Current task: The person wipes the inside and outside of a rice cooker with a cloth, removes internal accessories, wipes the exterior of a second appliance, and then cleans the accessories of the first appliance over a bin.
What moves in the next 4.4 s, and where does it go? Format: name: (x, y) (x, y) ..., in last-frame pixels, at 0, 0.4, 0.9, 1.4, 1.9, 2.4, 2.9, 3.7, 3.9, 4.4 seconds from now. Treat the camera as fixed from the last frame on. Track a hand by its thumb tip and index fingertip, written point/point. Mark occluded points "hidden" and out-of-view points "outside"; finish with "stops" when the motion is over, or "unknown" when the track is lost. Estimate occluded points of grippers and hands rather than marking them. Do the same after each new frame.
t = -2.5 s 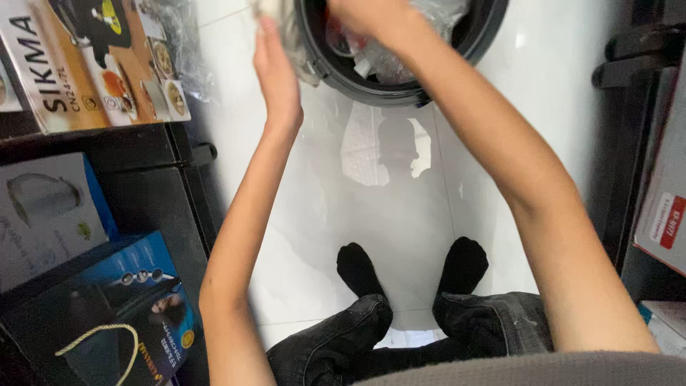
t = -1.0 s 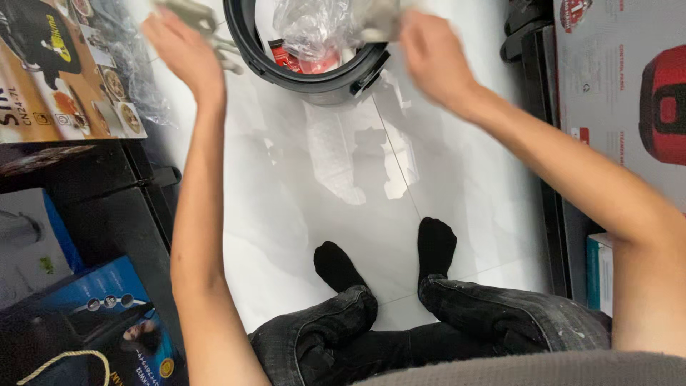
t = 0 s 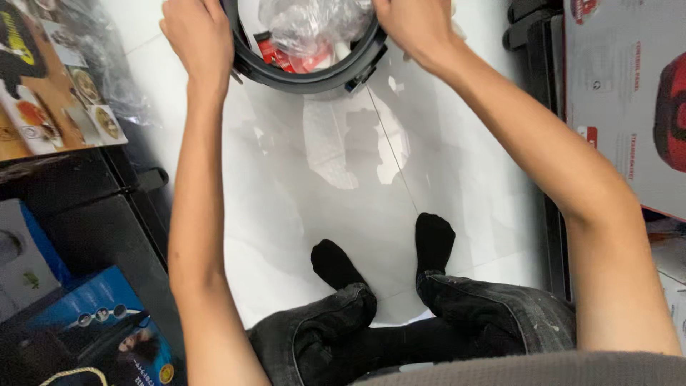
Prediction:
dark grey rice cooker body: (304, 26) (304, 26) (304, 26) (304, 26) (304, 26) (304, 26) (304, 26) (314, 99) (308, 98) (271, 102)
black inner pot: (304, 17) (302, 25) (279, 42) (350, 143) (409, 233) (389, 233) (396, 203) stops
off-white cloth glove: (232, 66) (230, 65) (196, 72) (285, 203) (364, 271) (357, 266) (348, 252) (272, 182) (245, 157) (176, 93)
off-white cloth glove: hidden hidden hidden (473, 50) (469, 141) (431, 154) (451, 134) (416, 61) (410, 65) (375, 69)
left hand: outside/(203, 0) (214, 1)/(205, 16) (183, 20)/(183, 41) (293, 178)/(295, 191) (367, 251)/(367, 264) (360, 249)/(363, 252) (327, 243)/(340, 260) (225, 50)/(232, 61) (226, 52)/(230, 63) (221, 100)/(182, 79)

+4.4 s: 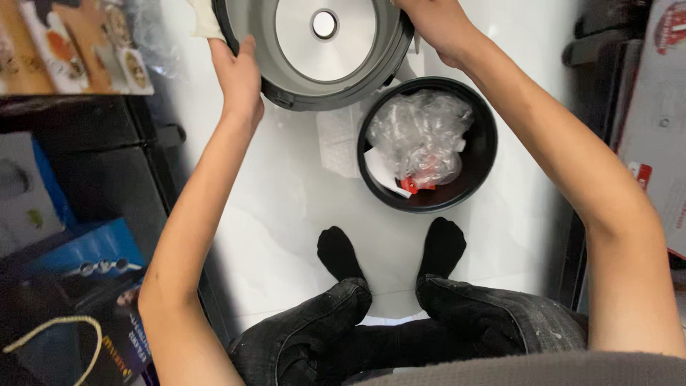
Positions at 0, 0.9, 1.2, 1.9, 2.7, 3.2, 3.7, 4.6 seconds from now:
dark grey rice cooker body: (313, 32) (283, 60) (283, 60) (283, 60) (305, 14) outside outside outside
black inner pot: (427, 144) (427, 144) (427, 144) (434, 127) (442, 104) (442, 104) (442, 104) (306, 122)
off-white cloth glove: (206, 19) (276, 142) (326, 145) (340, 127) (217, 42) (302, 1) (329, 15) (260, 123)
off-white cloth glove: (414, 38) (422, 36) (464, 39) (463, 52) hidden hidden (475, 3) (343, 35)
left hand: (251, 38)/(214, 8) (267, 138)/(275, 133) (329, 145)/(335, 159) (341, 142)/(346, 146) (229, 47)/(237, 36) (319, 2)/(333, 2) (311, 5)/(330, 13) (268, 119)/(268, 133)
right hand: outside/(394, 8) outside/(424, 11) (465, 29)/(458, 47) (458, 59)/(476, 78) unknown

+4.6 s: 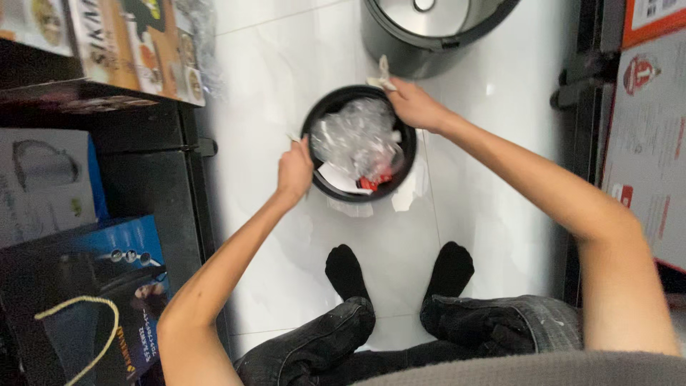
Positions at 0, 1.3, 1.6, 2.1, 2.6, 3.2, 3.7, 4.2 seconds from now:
black inner pot: (359, 144) (360, 86) stops
off-white cloth glove: (297, 142) (379, 160) (398, 183) (300, 81) (331, 106) (381, 105) (430, 187) (353, 96)
off-white cloth glove: (383, 75) (398, 71) (409, 81) (366, 68) (366, 66) (456, 84) (502, 180) (426, 109)
crumpled clear plastic bag: (356, 135) (356, 135) (356, 135) (356, 135) (333, 76) (410, 60) (477, 167) (508, 150)
left hand: (305, 139)/(302, 152) (370, 148)/(378, 151) (392, 169)/(394, 181) (307, 81)/(305, 77) (334, 114)/(328, 106) (395, 103)/(390, 98) (439, 182)/(432, 185) (347, 84)/(342, 81)
right hand: (390, 92)/(385, 92) (405, 44)/(395, 55) (405, 67)/(400, 73) (373, 83)/(372, 66) (350, 102)/(350, 80) (429, 80)/(425, 58) (484, 171)/(486, 152) (441, 123)/(446, 107)

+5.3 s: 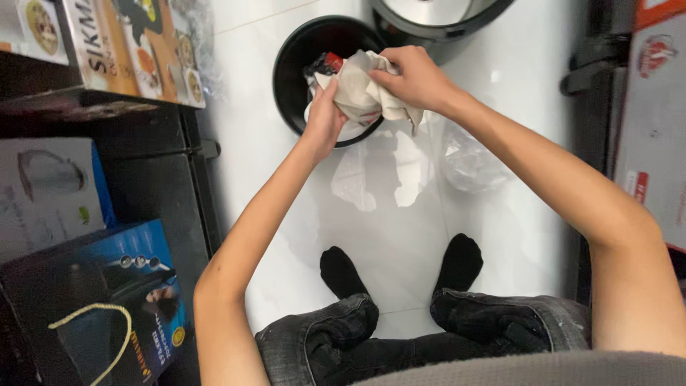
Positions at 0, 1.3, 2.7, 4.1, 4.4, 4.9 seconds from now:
off-white cloth glove: (345, 96) (355, 92) (359, 124) (363, 139) (361, 125) (366, 121)
off-white cloth glove: (388, 91) (386, 78) (374, 99) (372, 85) (393, 74) (411, 62)
clear plastic measuring cup: (359, 73) (374, 88) (383, 106) (375, 94) (397, 76) (397, 78)
left hand: (332, 77)/(342, 73) (338, 73)/(374, 70) (341, 77)/(377, 86) (326, 73)/(375, 70) (339, 75)/(373, 68) (347, 73)/(368, 61)
right hand: (375, 75)/(379, 70) (356, 134)/(371, 129) (382, 150)/(366, 129) (374, 119)/(374, 111) (406, 62)/(390, 58) (412, 38)/(397, 41)

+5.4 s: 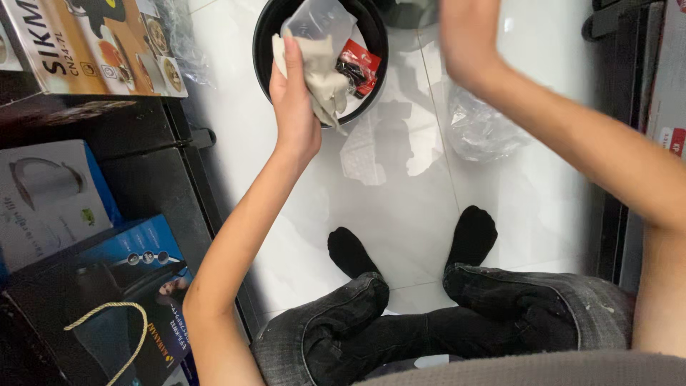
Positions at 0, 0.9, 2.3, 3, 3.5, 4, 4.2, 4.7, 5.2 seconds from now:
off-white cloth glove: (319, 75) hidden (343, 100) (347, 106) (362, 134) (389, 142) (403, 159) stops
off-white cloth glove: (380, 45) (367, 69) (372, 72) (378, 43) (361, 83) (393, 83) (390, 80) (334, 51) (366, 57)
clear plastic measuring cup: (319, 26) (354, 58) (349, 80) (357, 75) (369, 96) (401, 111) (400, 101) (357, 91) (318, 37)
left hand: (289, 45)/(309, 34) (345, 81)/(337, 71) (335, 77)/(347, 68) (350, 90)/(350, 84) (364, 106)/(379, 100) (402, 116)/(389, 101) (393, 112)/(386, 92) (356, 85)/(365, 95) (305, 46)/(319, 67)
right hand: outside/(440, 9) (380, 17)/(347, 36) (355, 57)/(373, 83) (367, 54)/(392, 66) (365, 99)/(354, 70) (397, 95)/(399, 96) (400, 89)/(398, 91) (359, 55)/(343, 63) (380, 20)/(351, 36)

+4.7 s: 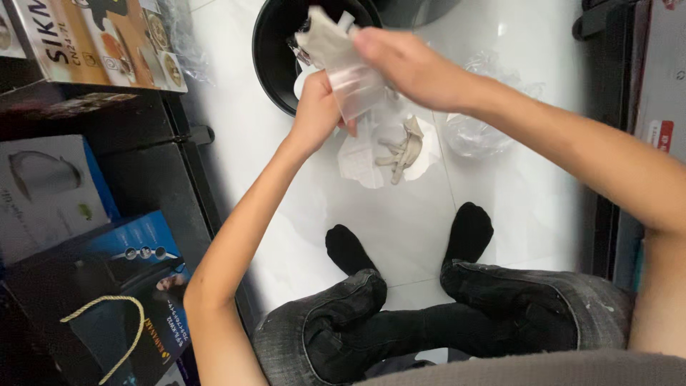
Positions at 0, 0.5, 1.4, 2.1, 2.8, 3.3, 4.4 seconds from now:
off-white cloth glove: (332, 45) (365, 50) (365, 64) (375, 64) (376, 31) (387, 21) (359, 69)
clear plastic measuring cup: (356, 86) (317, 32) (352, 51) (361, 37) (312, 46) (318, 50) (344, 77)
left hand: (355, 80)/(365, 89) (304, 41)/(318, 62) (336, 45)/(344, 75) (356, 57)/(329, 61) (270, 28)/(307, 32) (283, 32)/(309, 36) (313, 41)/(344, 52)
right hand: (357, 48)/(342, 57) (378, 13)/(349, 29) (379, 9)/(342, 41) (371, 32)/(358, 39) (387, 7)/(367, 19) outside/(427, 29) (366, 138)/(357, 111)

